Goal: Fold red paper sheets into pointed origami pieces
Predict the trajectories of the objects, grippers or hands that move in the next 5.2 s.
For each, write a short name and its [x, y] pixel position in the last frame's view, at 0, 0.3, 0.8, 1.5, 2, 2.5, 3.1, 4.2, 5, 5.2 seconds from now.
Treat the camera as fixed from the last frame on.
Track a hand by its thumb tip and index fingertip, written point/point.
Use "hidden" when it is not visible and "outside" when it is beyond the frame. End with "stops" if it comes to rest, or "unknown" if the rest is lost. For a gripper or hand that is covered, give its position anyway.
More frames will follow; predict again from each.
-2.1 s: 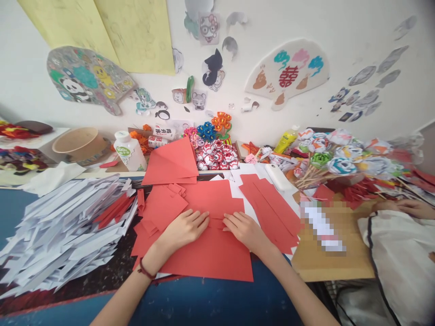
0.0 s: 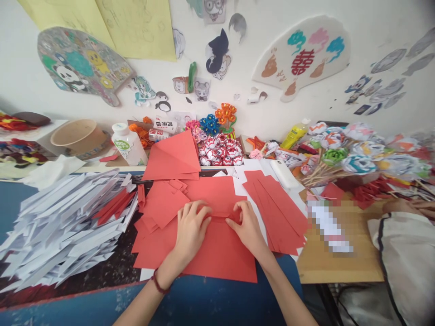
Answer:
narrow folded red paper piece: [219, 216] [220, 217] [219, 218] [219, 218] [222, 224] [220, 226] [169, 214] [167, 219] stops
small rectangular red paper sheet: [167, 205] [167, 205] [167, 205] [167, 205] [167, 205] [167, 205] [167, 205] [217, 233] stops
left hand: [206, 217]/[213, 215] [206, 221]/[219, 222] [201, 219]/[211, 216] [215, 216]/[214, 219] [208, 225]/[214, 221] [217, 228]/[214, 232] [159, 218]/[165, 214] [206, 242]/[213, 234] [206, 251]/[217, 234] [206, 252]/[217, 234]
right hand: [232, 218]/[235, 212] [232, 218]/[234, 211] [234, 221]/[230, 209] [231, 215]/[229, 221] [236, 225]/[228, 221] [227, 226]/[225, 230] [231, 219]/[224, 223] [226, 233]/[219, 233] [225, 226]/[221, 225] [226, 232]/[221, 222]

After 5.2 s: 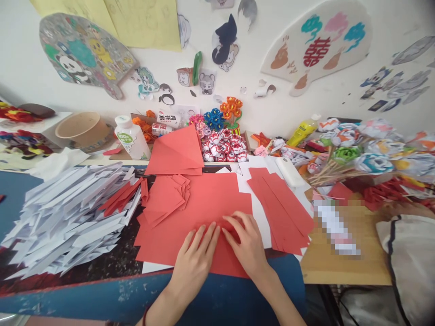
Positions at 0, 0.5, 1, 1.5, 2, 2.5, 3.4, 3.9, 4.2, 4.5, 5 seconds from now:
small rectangular red paper sheet: [220, 230] [218, 227] [218, 228] [218, 228] [218, 228] [218, 228] [217, 228] [216, 229] [210, 230] [210, 231] [213, 230]
left hand: [208, 248]/[219, 231] [205, 252]/[217, 235] [207, 251]/[216, 233] [207, 249]/[216, 231] [207, 249]/[216, 230] [206, 249]/[216, 230] [205, 249]/[215, 230] [201, 249]/[211, 230] [185, 249]/[197, 230] [185, 250]/[197, 230] [192, 238]/[200, 229]
right hand: [228, 229]/[224, 219] [228, 242]/[218, 224] [230, 246]/[221, 232] [231, 245]/[220, 230] [231, 245]/[220, 229] [230, 244]/[219, 228] [230, 244]/[220, 229] [229, 245]/[220, 230] [229, 247]/[215, 231] [226, 246]/[211, 229] [252, 256]/[231, 231]

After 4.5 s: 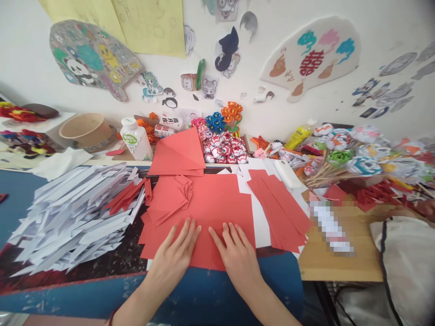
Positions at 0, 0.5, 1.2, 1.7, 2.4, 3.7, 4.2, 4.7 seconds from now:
small rectangular red paper sheet: [211, 230] [215, 229] [225, 205] [227, 198] [221, 224] stops
left hand: [189, 247]/[200, 229] [195, 237]/[203, 228] [218, 202]/[219, 212] [223, 207]/[226, 208] [214, 209]/[212, 215] [215, 211]/[220, 208] stops
right hand: [228, 243]/[213, 228] [253, 254]/[232, 230] [231, 205]/[223, 194] [226, 200]/[220, 195] [225, 206]/[228, 216] [230, 211]/[223, 204] [230, 212]/[225, 204] [229, 212]/[226, 202]

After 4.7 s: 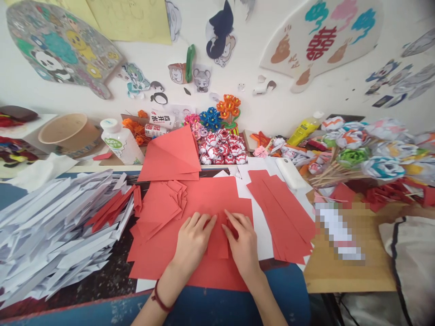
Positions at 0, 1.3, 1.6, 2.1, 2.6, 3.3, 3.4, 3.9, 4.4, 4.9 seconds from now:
left hand: [209, 225]/[216, 217] [209, 225]/[217, 217] [209, 225]/[217, 217] [209, 226]/[217, 218] [209, 226]/[217, 218] [210, 226]/[217, 217] [210, 227]/[217, 217] [206, 230]/[217, 214] [199, 236]/[210, 224] [201, 234]/[217, 219]
right hand: [227, 223]/[223, 211] [228, 228]/[219, 215] [229, 227]/[220, 212] [234, 230]/[218, 214] [236, 233]/[217, 214] [236, 235]/[217, 216] [236, 236]/[217, 216] [237, 238]/[218, 217] [238, 240]/[218, 218] [237, 236]/[218, 215]

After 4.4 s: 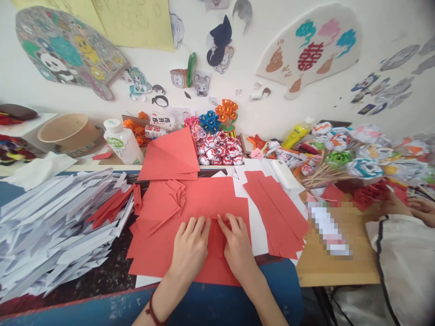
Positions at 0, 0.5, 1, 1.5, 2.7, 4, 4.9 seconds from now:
small rectangular red paper sheet: [215, 237] [215, 236] [215, 237] [215, 237] [216, 224] [214, 238] [213, 237]
left hand: [198, 233]/[208, 222] [200, 231]/[215, 216] [199, 231]/[215, 216] [198, 232]/[215, 216] [212, 229]/[208, 226] [207, 223]/[210, 221] [204, 226]/[211, 219]
right hand: [235, 236]/[216, 215] [234, 233]/[216, 213] [239, 242]/[219, 218] [237, 239]/[220, 213] [234, 221]/[231, 224] [222, 221]/[216, 219] [223, 223]/[215, 217]

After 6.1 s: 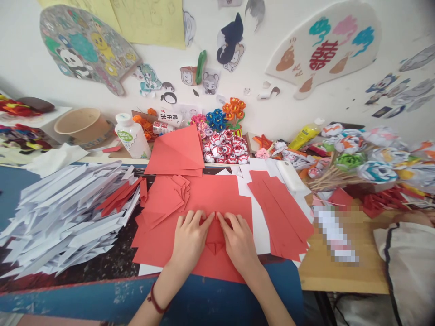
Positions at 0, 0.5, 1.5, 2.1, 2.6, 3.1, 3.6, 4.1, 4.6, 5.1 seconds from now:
small rectangular red paper sheet: [215, 234] [216, 233] [216, 234] [216, 234] [215, 234] [216, 234] [216, 235] [213, 232] [217, 219] [217, 218]
left hand: [205, 223]/[214, 213] [206, 225]/[215, 213] [204, 229]/[215, 215] [207, 229]/[216, 215] [206, 229]/[215, 215] [204, 228]/[215, 215] [199, 234]/[207, 222] [208, 221]/[209, 224] [207, 216]/[207, 216] [210, 213]/[212, 213]
right hand: [230, 227]/[218, 213] [232, 229]/[218, 214] [233, 229]/[218, 214] [231, 230]/[218, 213] [230, 226]/[217, 213] [240, 233]/[224, 217] [236, 228]/[223, 220] [215, 222]/[218, 220] [224, 212]/[228, 222] [226, 215]/[226, 215]

